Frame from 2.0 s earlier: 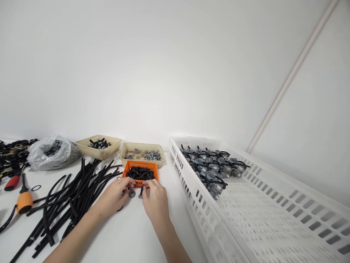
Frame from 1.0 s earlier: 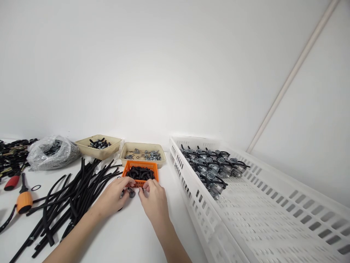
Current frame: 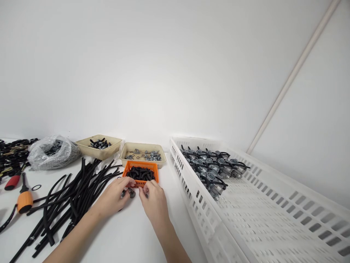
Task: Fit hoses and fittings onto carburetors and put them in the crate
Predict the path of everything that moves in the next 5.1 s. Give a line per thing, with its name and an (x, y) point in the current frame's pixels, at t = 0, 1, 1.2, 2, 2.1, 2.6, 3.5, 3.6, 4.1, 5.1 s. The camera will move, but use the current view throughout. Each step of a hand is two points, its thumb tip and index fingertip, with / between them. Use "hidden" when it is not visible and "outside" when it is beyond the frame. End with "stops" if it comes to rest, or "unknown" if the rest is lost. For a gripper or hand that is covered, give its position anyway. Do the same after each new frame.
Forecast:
right hand: (144, 188)/(144, 195) (144, 189)/(142, 189) (146, 190)/(143, 189) (150, 190)/(145, 188) (149, 190)/(145, 188) (149, 190)/(145, 188) (146, 190)/(142, 187) stops

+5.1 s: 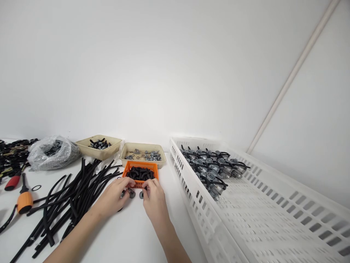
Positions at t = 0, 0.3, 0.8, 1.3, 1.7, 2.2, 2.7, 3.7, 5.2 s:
left hand: (127, 190)/(134, 188) (128, 190)/(134, 188) (128, 190)/(134, 188) (128, 190)/(134, 189) (128, 190)/(134, 189) (128, 190)/(134, 189) (128, 191)/(135, 189) (131, 192)/(136, 190) (136, 197)/(137, 195)
right hand: (148, 190)/(142, 188) (151, 190)/(143, 187) (146, 189)/(141, 188) (145, 192)/(137, 189) (143, 196)/(134, 191) (146, 198)/(135, 192) (144, 193)/(136, 189) (145, 187)/(143, 188) (144, 188)/(140, 185)

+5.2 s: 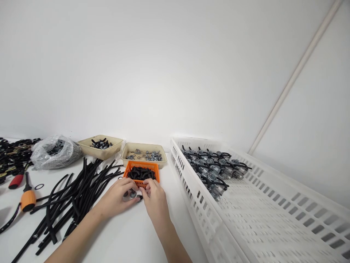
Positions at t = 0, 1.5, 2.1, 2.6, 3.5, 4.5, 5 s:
right hand: (145, 188)/(141, 185) (142, 189)/(144, 194) (143, 188)/(145, 200) (146, 187)/(147, 199) (148, 192)/(141, 190) (143, 188)/(144, 195) (143, 188)/(144, 202)

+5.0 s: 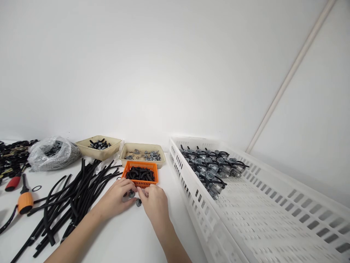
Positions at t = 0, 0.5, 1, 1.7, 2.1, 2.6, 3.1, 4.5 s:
right hand: (142, 187)/(143, 201) (142, 189)/(142, 193) (144, 189)/(139, 190) (148, 193)/(137, 188) (148, 188)/(141, 190) (144, 185)/(144, 191) (144, 185)/(145, 197) (149, 189)/(140, 187)

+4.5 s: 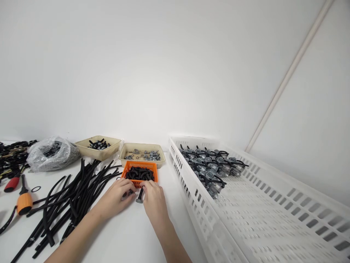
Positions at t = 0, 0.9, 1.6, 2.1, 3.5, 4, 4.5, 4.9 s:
left hand: (134, 193)/(136, 195) (134, 193)/(137, 195) (132, 194)/(137, 195) (133, 199)/(137, 196) (131, 201)/(138, 197) (133, 203)/(137, 197) stops
right hand: (149, 189)/(139, 187) (144, 187)/(141, 190) (144, 186)/(144, 195) (143, 186)/(142, 191) (149, 190)/(139, 187) (151, 192)/(143, 189) stops

